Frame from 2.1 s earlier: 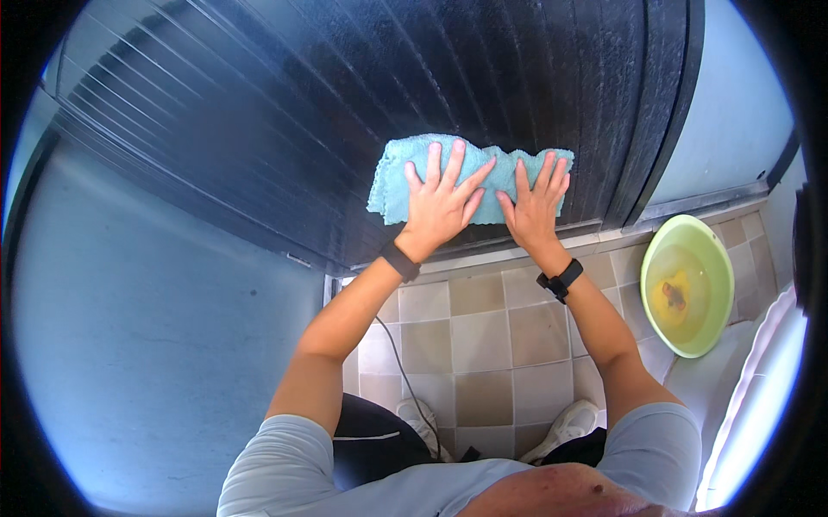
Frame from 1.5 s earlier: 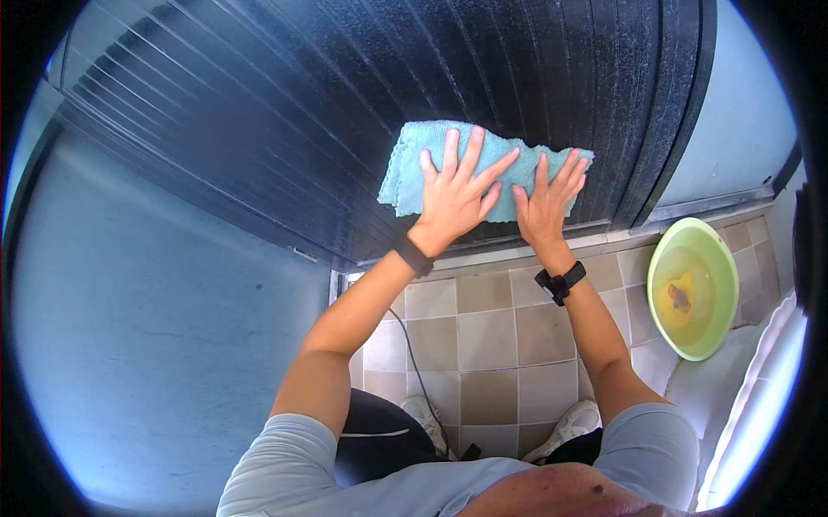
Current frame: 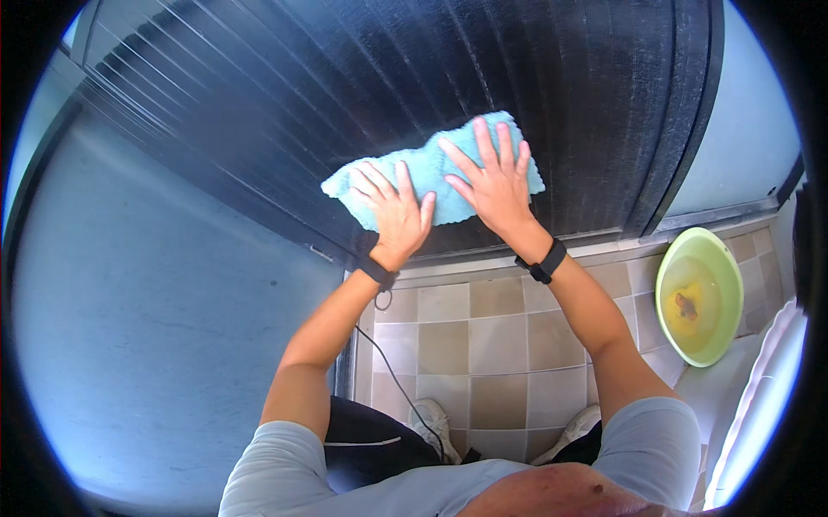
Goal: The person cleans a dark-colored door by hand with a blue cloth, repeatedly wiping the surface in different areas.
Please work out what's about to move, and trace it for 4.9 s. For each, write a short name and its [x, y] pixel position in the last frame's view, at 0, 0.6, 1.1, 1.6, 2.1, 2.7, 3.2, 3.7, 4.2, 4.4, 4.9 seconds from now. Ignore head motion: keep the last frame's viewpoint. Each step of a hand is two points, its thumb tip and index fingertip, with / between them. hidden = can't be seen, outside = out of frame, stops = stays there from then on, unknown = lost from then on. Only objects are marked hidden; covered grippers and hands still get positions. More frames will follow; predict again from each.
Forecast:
light blue cloth: [437, 174] [520, 140] [415, 93] [418, 181] [488, 202] [457, 121] [405, 182] [515, 191] [480, 91] [406, 103] [433, 169]
left hand: [432, 192]/[396, 158] [528, 147]/[521, 98] [409, 110]/[351, 65] [418, 194]/[379, 161] [484, 218]/[470, 181] [461, 126]/[430, 73] [402, 191]/[360, 158] [518, 203]/[510, 160] [491, 88]/[447, 26] [417, 98]/[348, 56] [439, 177]/[386, 142]
right hand: [450, 175]/[441, 142] [554, 132]/[582, 98] [430, 80]/[429, 26] [433, 183]/[420, 151] [507, 201]/[508, 173] [492, 113]/[513, 65] [414, 183]/[400, 149] [533, 187]/[553, 155] [513, 68]/[543, 18] [437, 76]/[443, 15] [453, 164]/[451, 124]

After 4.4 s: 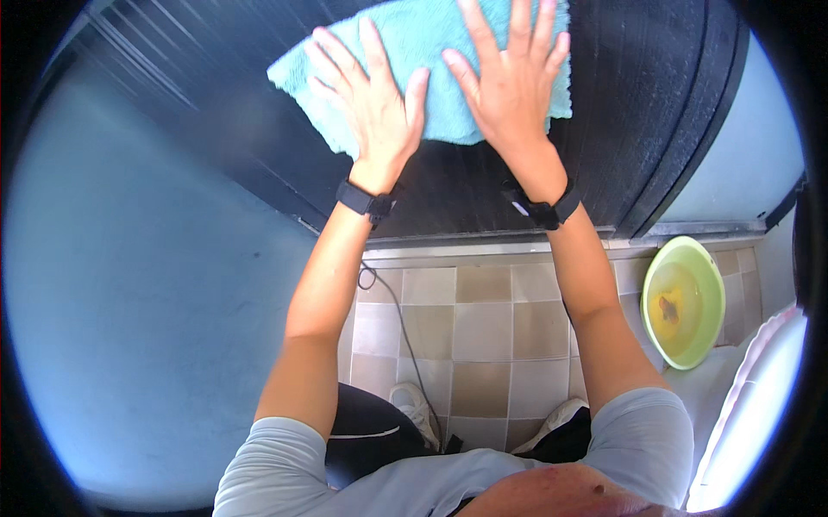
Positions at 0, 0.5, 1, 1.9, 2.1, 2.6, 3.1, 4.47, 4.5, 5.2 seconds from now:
light blue cloth: [427, 75] [438, 147] [447, 137] [424, 110] [423, 109] [445, 123] [449, 119] [388, 82] [391, 81] [433, 108]
left hand: [436, 72]/[374, 19] [442, 156]/[394, 114] [462, 147]/[416, 102] [446, 110]/[383, 65] [451, 109]/[394, 62] [465, 123]/[430, 80] [466, 125]/[436, 79] [418, 116]/[355, 101] [419, 116]/[355, 100] [441, 120]/[390, 84]
right hand: [462, 52]/outside [459, 145]/[464, 103] [478, 136]/[485, 87] [465, 93]/[475, 34] unknown

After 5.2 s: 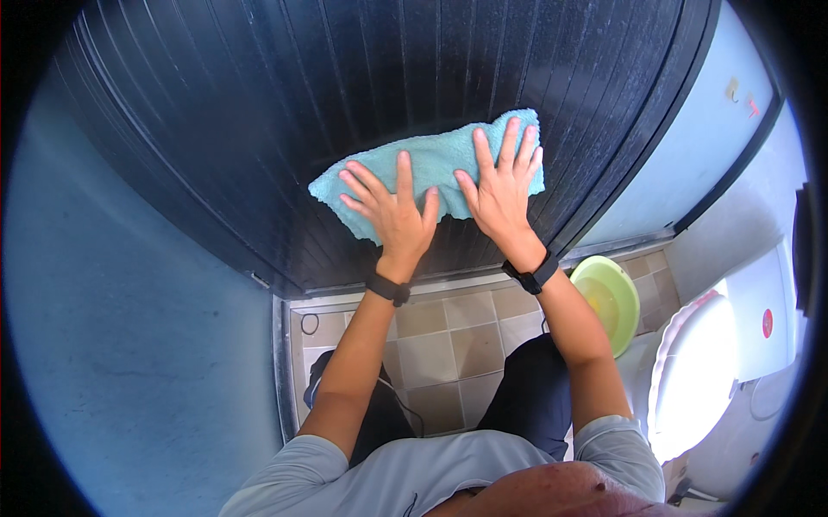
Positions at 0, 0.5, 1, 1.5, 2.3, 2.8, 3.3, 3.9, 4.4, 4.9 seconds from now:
light blue cloth: [432, 174] [440, 166] [418, 150] [414, 148] [463, 181] [428, 124] [388, 160] [447, 135] [468, 199] [449, 135]
left hand: [432, 185]/[401, 148] [442, 184]/[414, 144] [428, 179]/[385, 148] [421, 177]/[373, 151] unknown
right hand: [456, 171]/[470, 130] [465, 149]/[478, 102] [413, 138]/[386, 94] [409, 140]/[368, 108] [489, 176]/[530, 141] [445, 103]/[456, 45] [378, 148]/[345, 119] [471, 106]/[489, 52] [493, 198]/[530, 163] [478, 105]/[506, 52]

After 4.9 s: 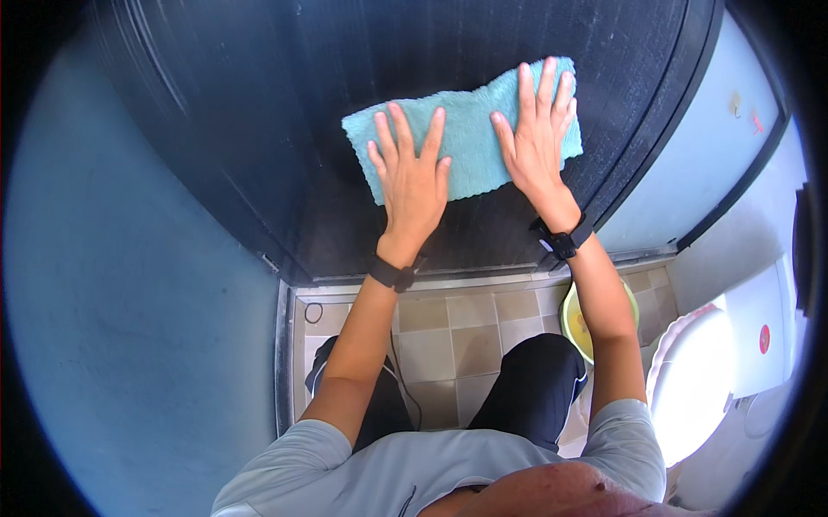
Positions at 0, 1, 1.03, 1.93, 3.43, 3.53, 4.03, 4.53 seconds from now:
light blue cloth: [466, 137] [406, 120] [407, 116] [471, 154] [443, 93] [462, 99] [487, 149] [441, 88]
left hand: [445, 157]/[440, 108] [421, 145]/[382, 120] [423, 145]/[384, 115] [461, 171]/[468, 121] [434, 150]/[397, 97] [445, 157]/[417, 102] [481, 184]/[455, 131] [444, 144]/[387, 102]
right hand: [494, 111]/[521, 64] [407, 99]/[371, 60] [413, 95]/[381, 51] [513, 132]/[547, 92] [478, 45]/outside [503, 58]/[528, 15] [524, 130]/[572, 102] [455, 53]/outside

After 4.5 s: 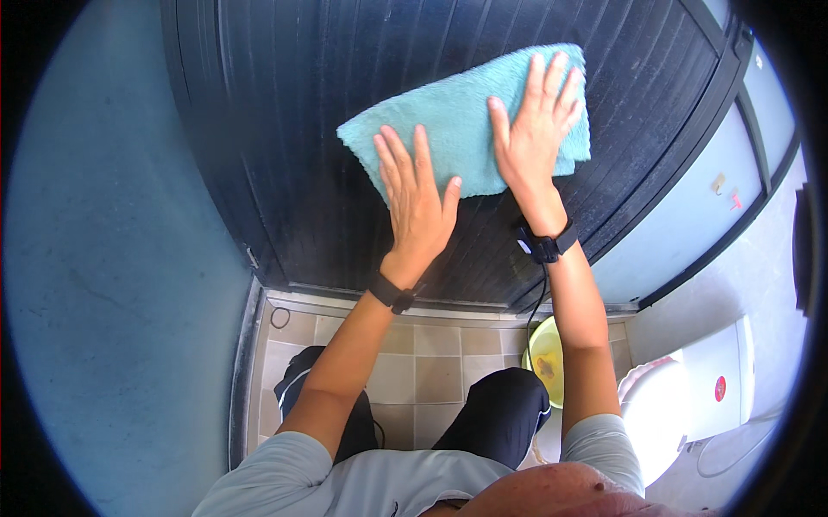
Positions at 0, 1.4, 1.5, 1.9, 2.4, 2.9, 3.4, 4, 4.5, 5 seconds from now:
light blue cloth: [468, 127] [514, 197] [518, 196] [523, 137] [425, 147] [452, 105] [520, 174] [512, 121] [414, 142] [499, 119]
left hand: [456, 177]/[417, 127] [497, 232]/[510, 188] [496, 234]/[517, 194] [493, 207]/[489, 153] [430, 173]/[372, 144] [439, 166]/[403, 117] [498, 216]/[496, 169] [491, 196]/[473, 142] [417, 168]/[364, 138] [473, 182]/[459, 131]
right hand: [489, 98]/[535, 55] [547, 182]/[590, 166] [552, 179]/[594, 163] [552, 98]/[592, 66] [418, 131]/[417, 79] [469, 67]/[485, 15] [562, 156]/[605, 139] [544, 72]/[581, 37] [408, 133]/[398, 81] [531, 89]/[572, 56]

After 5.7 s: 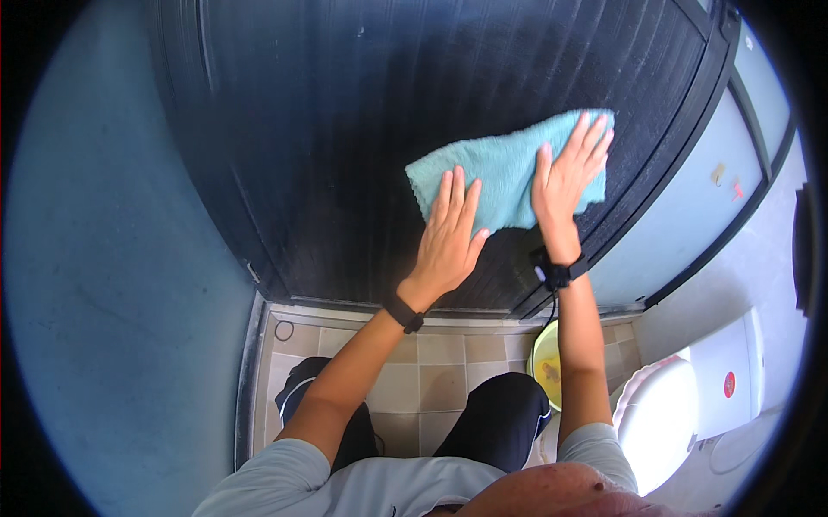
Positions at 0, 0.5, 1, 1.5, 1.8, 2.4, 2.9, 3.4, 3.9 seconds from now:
light blue cloth: [510, 174] [416, 154] [429, 151] [476, 190] [477, 195] [528, 188] [571, 129] [574, 165] [546, 184]
left hand: [484, 229]/[477, 180] [415, 194]/[364, 167] [429, 199]/[384, 161] [475, 206]/[447, 156] unknown
right hand: [538, 142]/[584, 113] [403, 134]/[399, 82] [411, 123]/[415, 70] [507, 176]/[559, 154] [501, 196]/[547, 165] [534, 210]/[582, 195] [575, 148]/[620, 146] [559, 192]/[598, 206] [521, 215]/[567, 223]

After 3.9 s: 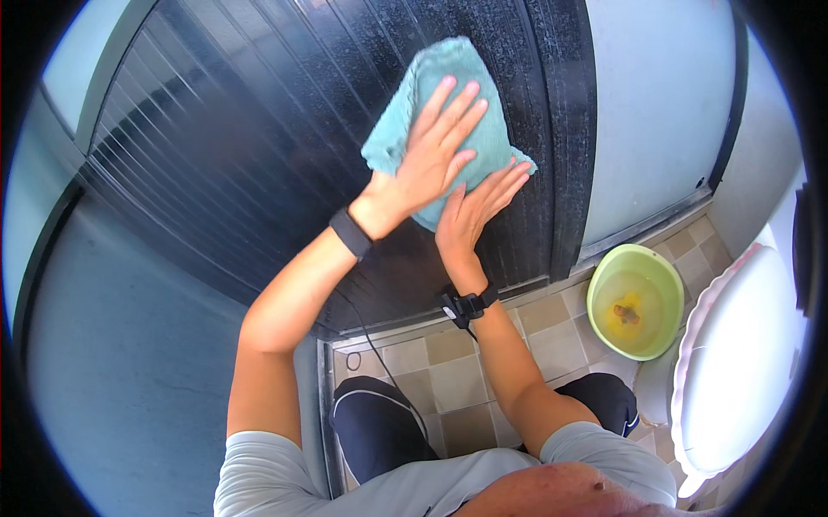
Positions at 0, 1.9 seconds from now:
light blue cloth: [449, 133] [336, 141]
left hand: [467, 146]/[486, 98] [324, 123]/[274, 95]
right hand: [460, 175]/[515, 153] [377, 147]/[393, 86]

